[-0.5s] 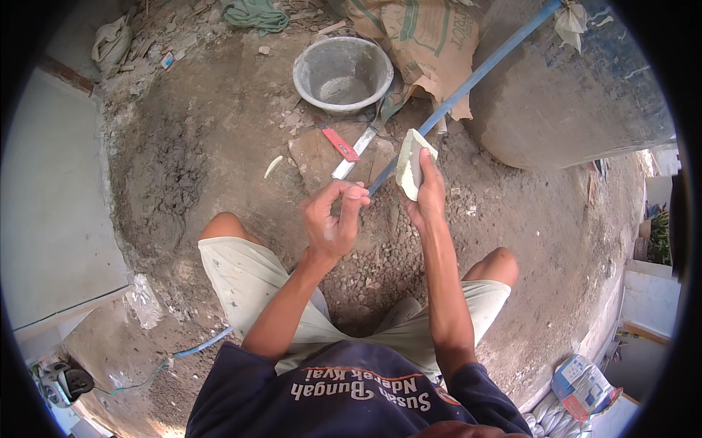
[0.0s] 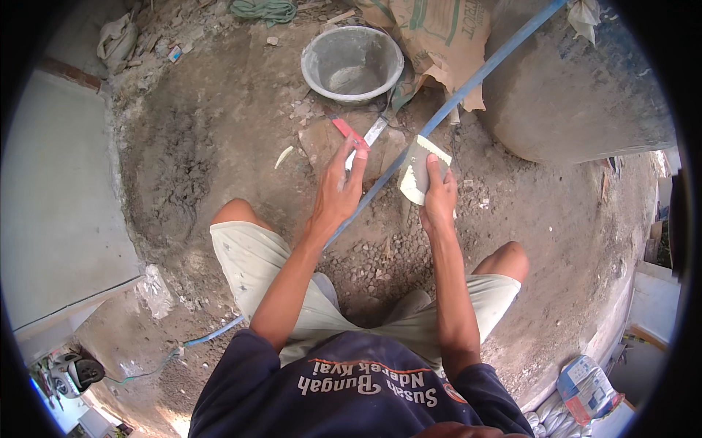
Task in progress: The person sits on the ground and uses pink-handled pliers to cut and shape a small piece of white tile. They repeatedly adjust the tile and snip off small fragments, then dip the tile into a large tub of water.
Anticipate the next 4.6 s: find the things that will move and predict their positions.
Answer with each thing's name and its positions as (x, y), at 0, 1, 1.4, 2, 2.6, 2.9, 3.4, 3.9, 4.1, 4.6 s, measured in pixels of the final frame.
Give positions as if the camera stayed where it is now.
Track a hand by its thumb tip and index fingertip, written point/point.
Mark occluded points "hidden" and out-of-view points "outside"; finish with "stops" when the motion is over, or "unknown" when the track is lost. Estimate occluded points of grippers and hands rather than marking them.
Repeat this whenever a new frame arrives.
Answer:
white and gray sponge-like tile piece: (423, 170) (261, 163) hidden hidden hidden hidden hidden hidden hidden hidden
pink-handled cutter: (350, 134) (335, 126) (545, 385) hidden hidden hidden hidden hidden hidden hidden
left hand: (368, 157)/(354, 141) (257, 156)/(235, 150) unknown
right hand: (432, 156)/(424, 156) (345, 139)/(355, 138) (526, 379)/(509, 368) unknown

